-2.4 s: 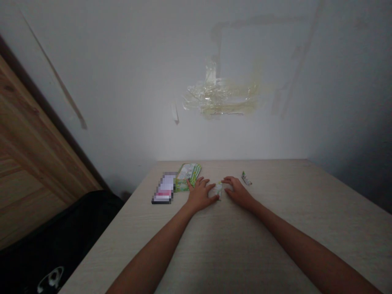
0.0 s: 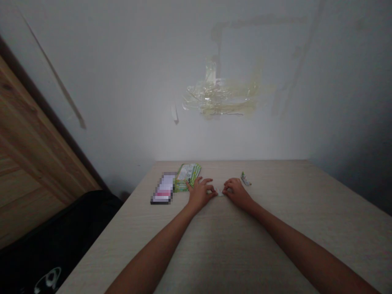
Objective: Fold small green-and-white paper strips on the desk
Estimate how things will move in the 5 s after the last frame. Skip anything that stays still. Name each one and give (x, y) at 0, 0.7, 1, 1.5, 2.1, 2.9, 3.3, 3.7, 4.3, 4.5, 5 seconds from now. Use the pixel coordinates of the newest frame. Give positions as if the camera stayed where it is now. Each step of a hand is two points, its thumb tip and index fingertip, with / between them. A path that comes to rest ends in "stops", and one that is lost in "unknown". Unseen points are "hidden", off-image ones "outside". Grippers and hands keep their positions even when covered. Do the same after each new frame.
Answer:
right hand: (224, 191)/(224, 191) (224, 191)/(224, 191) (224, 190)/(224, 191) (224, 190)/(224, 190) (228, 187)/(227, 185) (226, 188)/(224, 187) (225, 187)/(223, 185) (226, 184)/(225, 183) (227, 185)/(228, 183) (226, 187)/(225, 184) (226, 188)/(222, 185)

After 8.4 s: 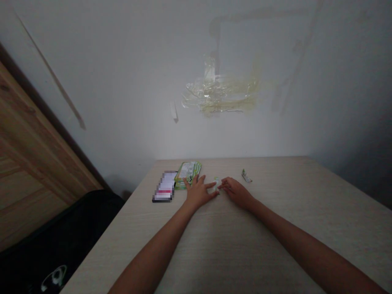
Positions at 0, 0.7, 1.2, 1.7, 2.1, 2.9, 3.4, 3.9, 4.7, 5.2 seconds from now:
right hand: (225, 188)/(221, 186) (229, 191)/(223, 190) (227, 191)/(222, 191) (228, 190)/(224, 188) (229, 185)/(227, 182) (232, 183)/(230, 179) (231, 184)/(229, 181) (228, 187)/(226, 184) (225, 184)/(224, 182) (226, 183)/(221, 177)

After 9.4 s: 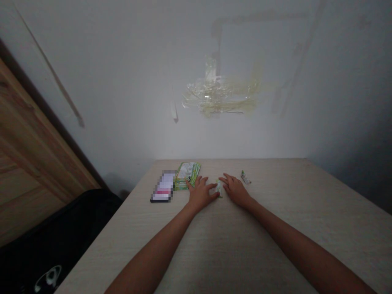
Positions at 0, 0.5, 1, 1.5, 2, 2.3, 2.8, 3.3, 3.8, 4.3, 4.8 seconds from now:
right hand: (225, 185)/(220, 178) (226, 187)/(220, 179) (226, 188)/(222, 177) (225, 187)/(223, 178) (224, 191)/(223, 182) (224, 193)/(223, 185) (224, 197)/(222, 188) (224, 191)/(224, 180) (226, 186)/(221, 179) (226, 187)/(219, 178) (227, 188)/(223, 174)

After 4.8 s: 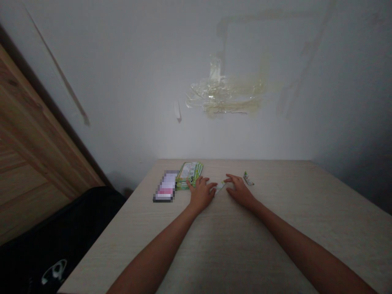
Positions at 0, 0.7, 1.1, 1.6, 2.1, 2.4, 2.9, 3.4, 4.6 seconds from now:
right hand: (229, 189)/(226, 175) (228, 187)/(225, 182) (225, 188)/(224, 184) (224, 188)/(224, 187) (226, 186)/(225, 185) (227, 184)/(228, 180) (226, 186)/(225, 185) stops

